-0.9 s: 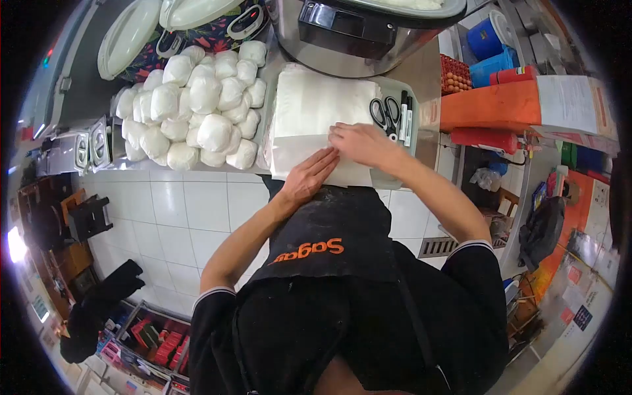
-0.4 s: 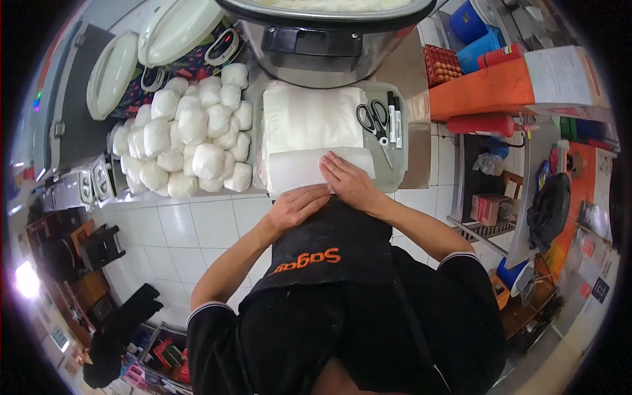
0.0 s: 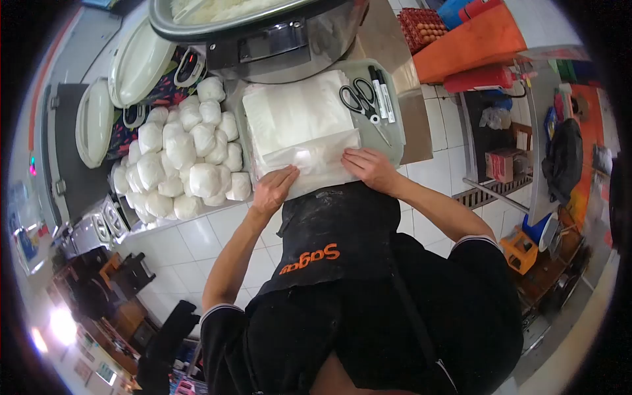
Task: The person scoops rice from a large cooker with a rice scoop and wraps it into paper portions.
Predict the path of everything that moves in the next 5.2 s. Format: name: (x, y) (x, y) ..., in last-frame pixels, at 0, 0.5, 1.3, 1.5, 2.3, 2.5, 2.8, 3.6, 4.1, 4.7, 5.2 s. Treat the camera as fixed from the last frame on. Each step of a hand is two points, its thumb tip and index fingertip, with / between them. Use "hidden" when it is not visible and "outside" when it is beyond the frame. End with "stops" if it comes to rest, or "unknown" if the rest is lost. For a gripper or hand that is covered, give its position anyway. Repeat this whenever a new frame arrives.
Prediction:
rice portion in white paper wrapper: (312, 163) (314, 153) (314, 162) (300, 166) (265, 208) (242, 206) (127, 209) (124, 202) stops
white rice paddle: hidden outside outside outside outside outside outside outside outside outside (134, 34)
left hand: (291, 180)/(296, 171) (298, 156)/(290, 145) (299, 164)/(304, 151) (288, 163)/(285, 155) (284, 228)/(273, 204) (254, 220)/(238, 196) (119, 206)/(120, 210) (135, 225)/(130, 218) (112, 240)/(109, 229) outside (139, 60)/(138, 55)
right hand: (353, 168)/(346, 158) (333, 137)/(333, 132) (330, 156)/(315, 148) (313, 176)/(296, 159) (270, 209)/(265, 187) (247, 210)/(230, 186) (217, 212)/(211, 194) outside outside outside outside

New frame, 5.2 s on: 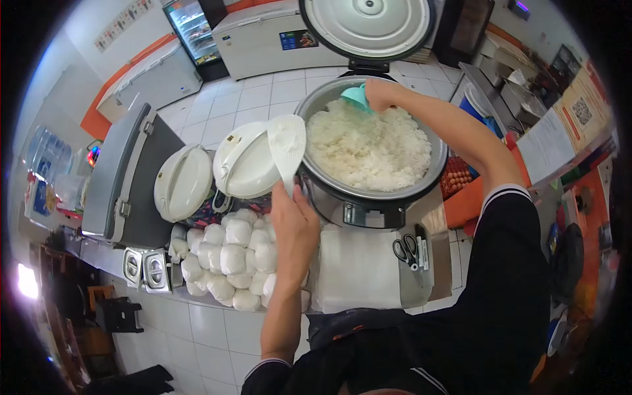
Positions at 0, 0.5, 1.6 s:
teal rice scoop: (357, 98) (338, 119) (387, 114)
white rice paddle: (287, 153) (288, 154) (374, 102)
left hand: (302, 187)/(296, 179) (306, 185)/(301, 176) (375, 121)/(375, 127)
right hand: (378, 97)/(372, 89) (361, 116)/(359, 114) (387, 124)/(389, 126)

